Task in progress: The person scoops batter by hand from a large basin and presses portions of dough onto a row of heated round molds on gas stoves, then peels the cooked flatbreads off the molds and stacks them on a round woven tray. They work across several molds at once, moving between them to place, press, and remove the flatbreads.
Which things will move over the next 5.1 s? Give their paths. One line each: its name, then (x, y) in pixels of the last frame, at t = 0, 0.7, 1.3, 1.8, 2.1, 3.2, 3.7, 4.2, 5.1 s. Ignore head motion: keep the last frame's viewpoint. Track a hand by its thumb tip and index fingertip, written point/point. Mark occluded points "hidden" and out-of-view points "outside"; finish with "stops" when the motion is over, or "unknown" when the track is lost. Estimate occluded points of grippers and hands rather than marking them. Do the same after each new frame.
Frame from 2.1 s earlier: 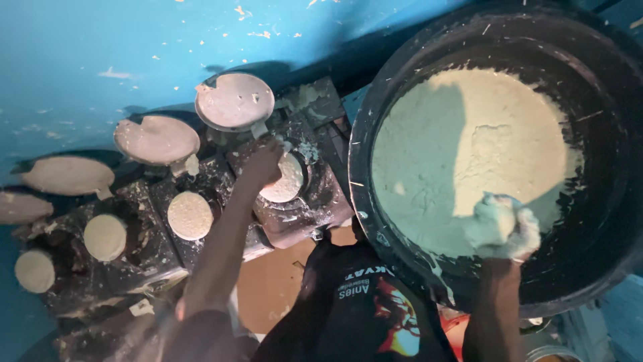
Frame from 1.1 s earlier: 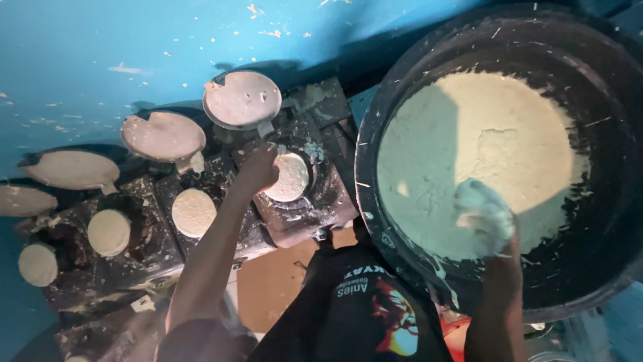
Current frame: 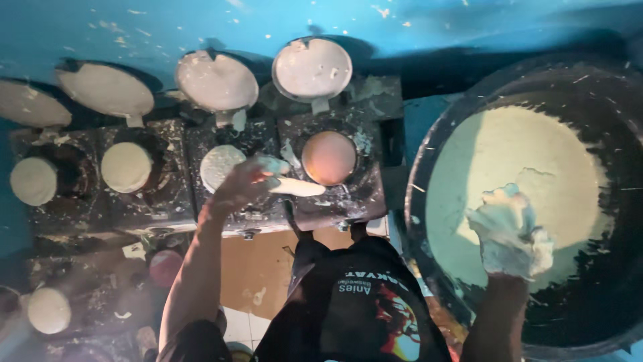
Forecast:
lump of sticky white dough: (504, 226) (343, 136) (357, 145) (365, 135) (401, 130) (249, 172) (271, 154) (264, 168) (296, 155)
thin round flatbread: (295, 186) (231, 168) (229, 165) (229, 165) (229, 165) (111, 131) (132, 162) stops
left hand: (277, 183)/(279, 168) (209, 168)/(193, 149) (251, 188)/(241, 175) (241, 185)/(236, 169) (245, 195)/(236, 175) (112, 155)/(111, 140) (144, 189)/(142, 168) (146, 180)/(148, 162) (129, 195)/(140, 174)
right hand: (547, 235)/(522, 210) (333, 155)/(333, 147) (350, 165)/(353, 158) (353, 149)/(357, 142) (383, 139)/(388, 132) (252, 179)/(256, 176) (260, 185)/(269, 179) (253, 188)/(261, 181) (301, 146)/(298, 151)

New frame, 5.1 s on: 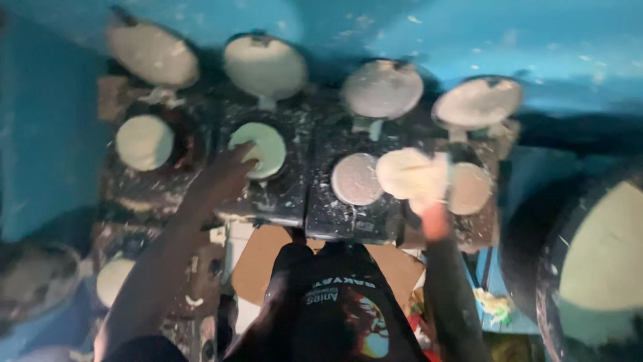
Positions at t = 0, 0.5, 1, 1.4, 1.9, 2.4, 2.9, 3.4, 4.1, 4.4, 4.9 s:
lump of sticky white dough: (412, 175) (362, 154) (263, 144) (286, 135) (296, 129) (323, 102) (331, 108) (268, 166) (231, 138) (159, 118) (179, 110)
thin round flatbread: (258, 150) (149, 157) (112, 283) (121, 285) (121, 285) (121, 285) (121, 285) (121, 285) (121, 285) hidden hidden
thin round flatbread: (144, 143) (144, 143) (144, 143) (144, 143) (144, 143) (144, 143) (145, 141) (139, 139) (49, 245) (119, 285) (121, 282)
left hand: (247, 180)/(262, 161) (146, 165)/(139, 149) (136, 295)/(126, 282) (155, 300)/(145, 287) (163, 308)/(128, 290) (155, 215)/(143, 196) (151, 160)/(147, 137) (184, 142)/(146, 114) (77, 257)/(57, 246) (146, 298)/(135, 286) (166, 290)/(137, 283)
right hand: (424, 169)/(412, 172) (370, 133)/(352, 147) (244, 162)/(257, 148) (280, 147)/(288, 130) (286, 135)/(292, 122) (317, 107)/(327, 95) (336, 102)/(323, 105) (272, 148)/(262, 155) (229, 133)/(222, 128) (160, 135)/(166, 124) (181, 120)/(188, 111)

